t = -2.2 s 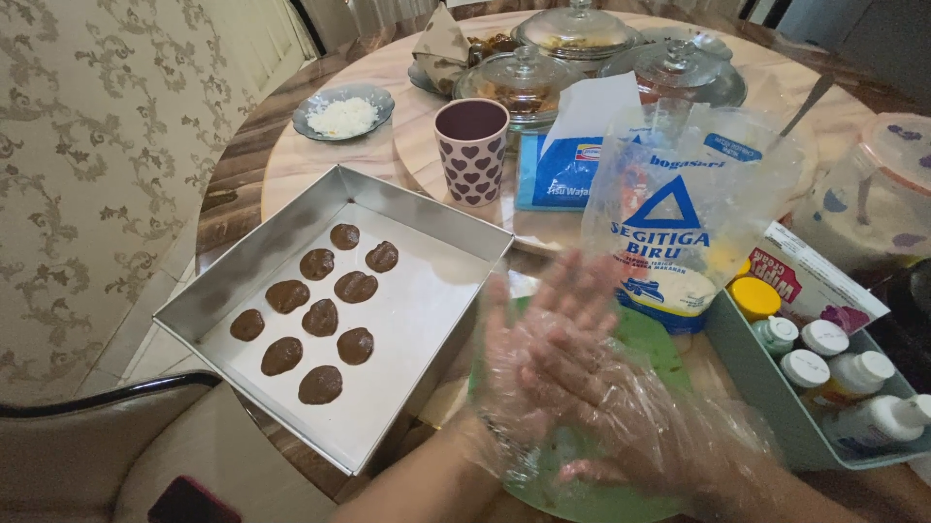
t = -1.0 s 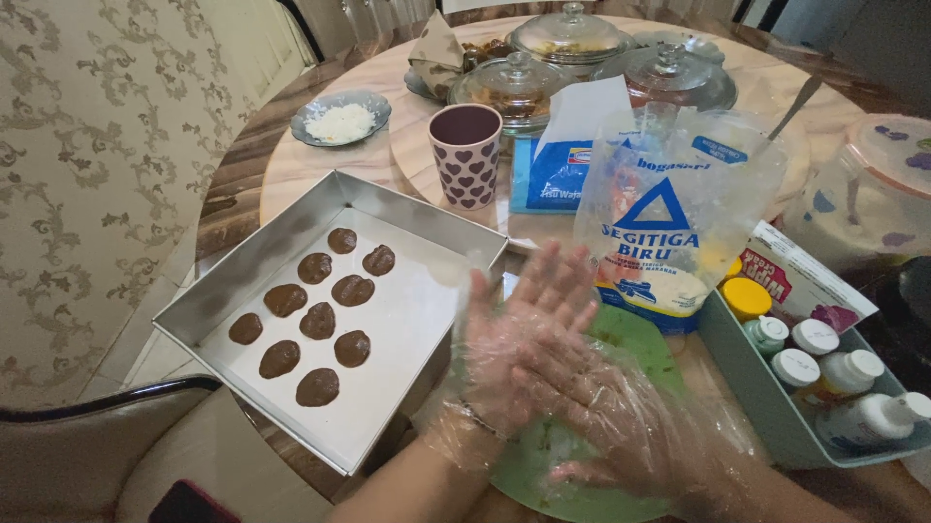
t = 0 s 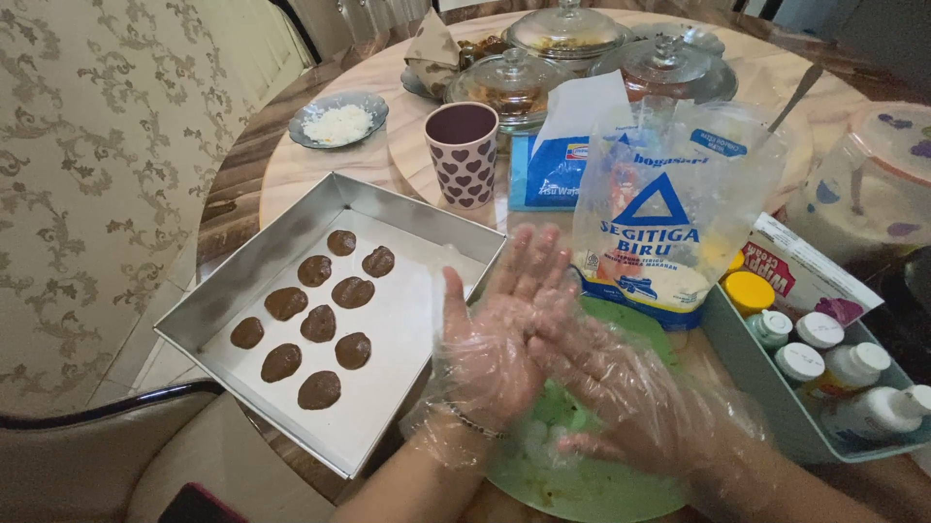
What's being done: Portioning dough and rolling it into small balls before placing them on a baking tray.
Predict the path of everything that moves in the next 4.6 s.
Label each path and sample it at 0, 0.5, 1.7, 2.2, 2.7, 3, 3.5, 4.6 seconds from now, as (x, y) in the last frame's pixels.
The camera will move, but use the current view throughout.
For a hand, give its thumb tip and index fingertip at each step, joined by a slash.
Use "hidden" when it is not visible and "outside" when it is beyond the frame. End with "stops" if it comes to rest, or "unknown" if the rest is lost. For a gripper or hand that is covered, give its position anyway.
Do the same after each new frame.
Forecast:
left hand: (447, 266)/(527, 227) (442, 267)/(522, 226) (463, 268)/(546, 234) (453, 269)/(534, 231) (446, 267)/(524, 230) (483, 269)/(569, 249) (479, 270)/(559, 244) (453, 269)/(532, 234)
right hand: (558, 445)/(538, 351) (552, 437)/(541, 336) (550, 450)/(530, 353) (550, 443)/(533, 350) (548, 446)/(533, 354) (546, 468)/(525, 369) (545, 467)/(521, 369) (546, 441)/(531, 346)

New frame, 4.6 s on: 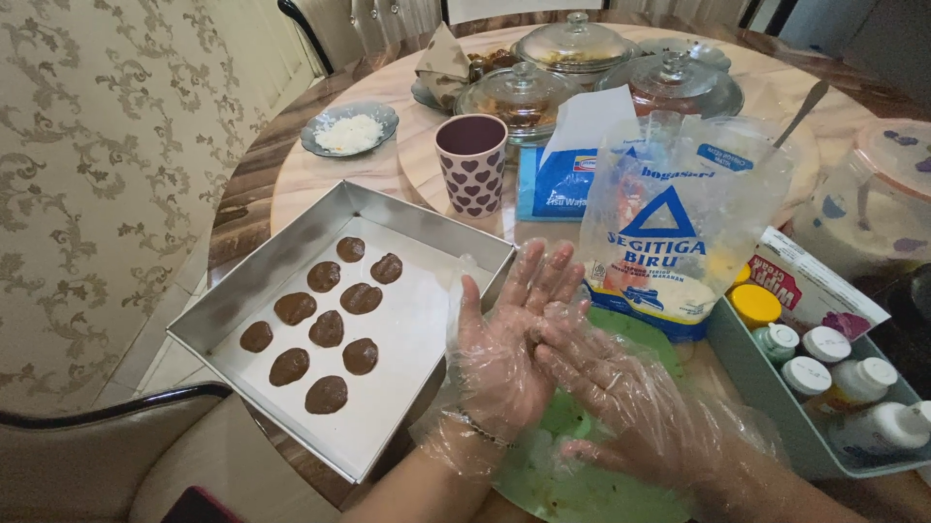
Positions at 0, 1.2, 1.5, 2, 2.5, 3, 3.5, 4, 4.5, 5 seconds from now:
left hand: (463, 277)/(540, 243) (486, 279)/(566, 254) (491, 280)/(570, 255) (499, 280)/(577, 260) (499, 281)/(577, 260) (501, 280)/(578, 264) (485, 280)/(566, 258) (498, 282)/(577, 260) (491, 281)/(569, 259) (480, 279)/(558, 252)
right hand: (552, 449)/(539, 354) (556, 450)/(538, 358) (551, 444)/(539, 349) (557, 445)/(538, 353) (557, 446)/(539, 354) (558, 439)/(539, 350) (556, 442)/(540, 350) (551, 468)/(528, 386) (548, 480)/(521, 393) (556, 469)/(530, 379)

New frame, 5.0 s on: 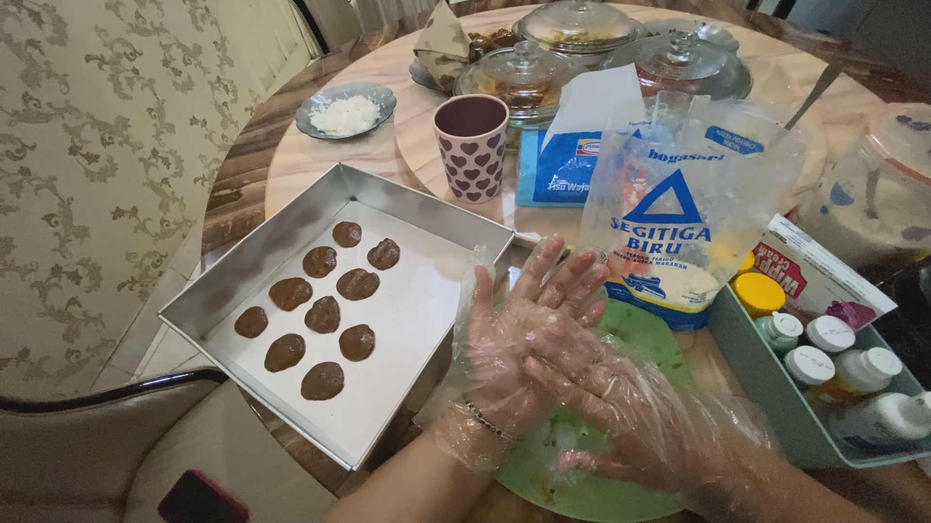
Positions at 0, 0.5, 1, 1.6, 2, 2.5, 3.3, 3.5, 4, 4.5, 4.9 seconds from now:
left hand: (479, 266)/(560, 240) (466, 265)/(553, 233) (462, 263)/(547, 231) (482, 267)/(566, 243) (491, 268)/(576, 248) (504, 271)/(587, 253) (503, 269)/(591, 255) (472, 262)/(554, 237) (471, 263)/(555, 239) (483, 268)/(567, 245) (482, 269)/(564, 244)
right hand: (555, 459)/(529, 369) (555, 446)/(536, 355) (561, 425)/(548, 335) (546, 449)/(528, 365) (548, 447)/(530, 359) (544, 458)/(522, 370) (552, 432)/(537, 344) (554, 424)/(539, 338) (559, 424)/(546, 331) (552, 448)/(533, 357) (549, 453)/(524, 360)

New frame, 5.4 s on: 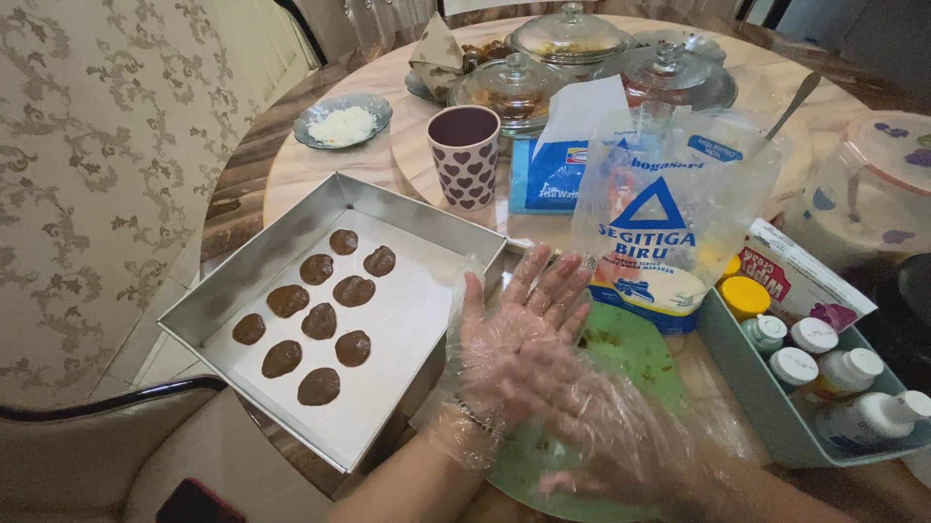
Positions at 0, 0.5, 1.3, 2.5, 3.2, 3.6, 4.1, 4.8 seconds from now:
left hand: (468, 271)/(548, 246) (471, 267)/(550, 244) (465, 267)/(547, 241) (445, 264)/(524, 231) (468, 268)/(553, 246) (483, 271)/(565, 251) (477, 269)/(553, 246) (482, 270)/(556, 250)
right hand: (537, 489)/(507, 389) (532, 486)/(506, 389) (531, 451)/(514, 358) (538, 457)/(522, 371) (540, 442)/(527, 352) (540, 449)/(522, 359) (538, 479)/(510, 386) (536, 489)/(508, 390)

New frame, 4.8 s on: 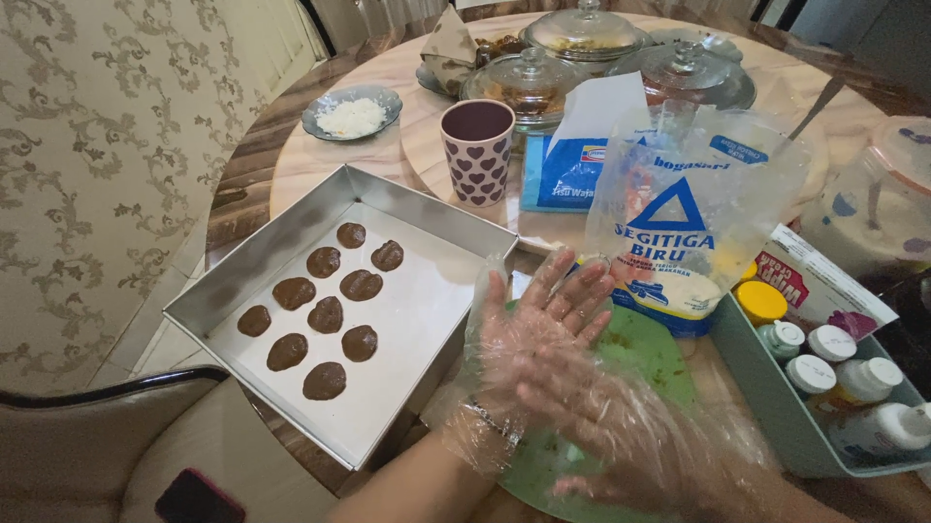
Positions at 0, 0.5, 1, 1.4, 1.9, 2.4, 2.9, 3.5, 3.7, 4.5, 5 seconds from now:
left hand: (494, 268)/(570, 250) (485, 266)/(562, 245) (480, 267)/(560, 245) (472, 263)/(553, 237) (474, 264)/(556, 241) (471, 266)/(553, 238) (468, 265)/(549, 236) (491, 266)/(572, 251) (459, 263)/(541, 232) (498, 266)/(575, 246) (497, 271)/(579, 249)
right hand: (547, 492)/(521, 392) (549, 491)/(522, 398) (559, 455)/(537, 380) (567, 439)/(547, 358) (559, 440)/(538, 362) (558, 437)/(538, 351) (559, 423)/(551, 325) (559, 432)/(549, 334) (557, 444)/(542, 351) (546, 464)/(526, 370) (542, 466)/(525, 372)

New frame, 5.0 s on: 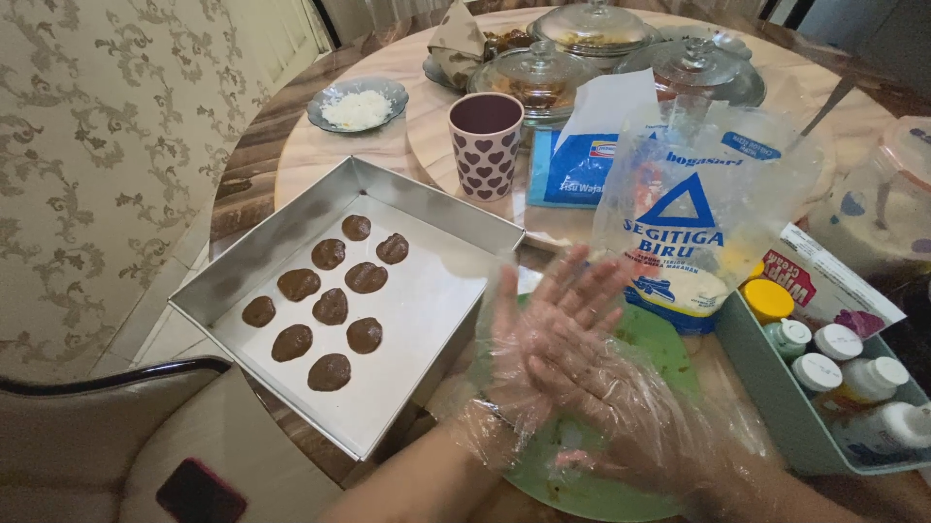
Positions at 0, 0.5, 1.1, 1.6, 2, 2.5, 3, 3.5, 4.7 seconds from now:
left hand: (504, 266)/(587, 245) (503, 263)/(589, 247) (463, 258)/(544, 228) (467, 258)/(550, 226) (472, 260)/(552, 230) (476, 261)/(554, 233) (463, 256)/(544, 223) (470, 258)/(550, 228) (518, 271)/(602, 258)
right hand: (546, 462)/(531, 368) (555, 451)/(539, 363) (563, 437)/(549, 344) (563, 434)/(553, 342) (563, 445)/(547, 355) (565, 431)/(555, 340) (567, 436)/(554, 345) (562, 431)/(554, 335) (558, 449)/(542, 359)

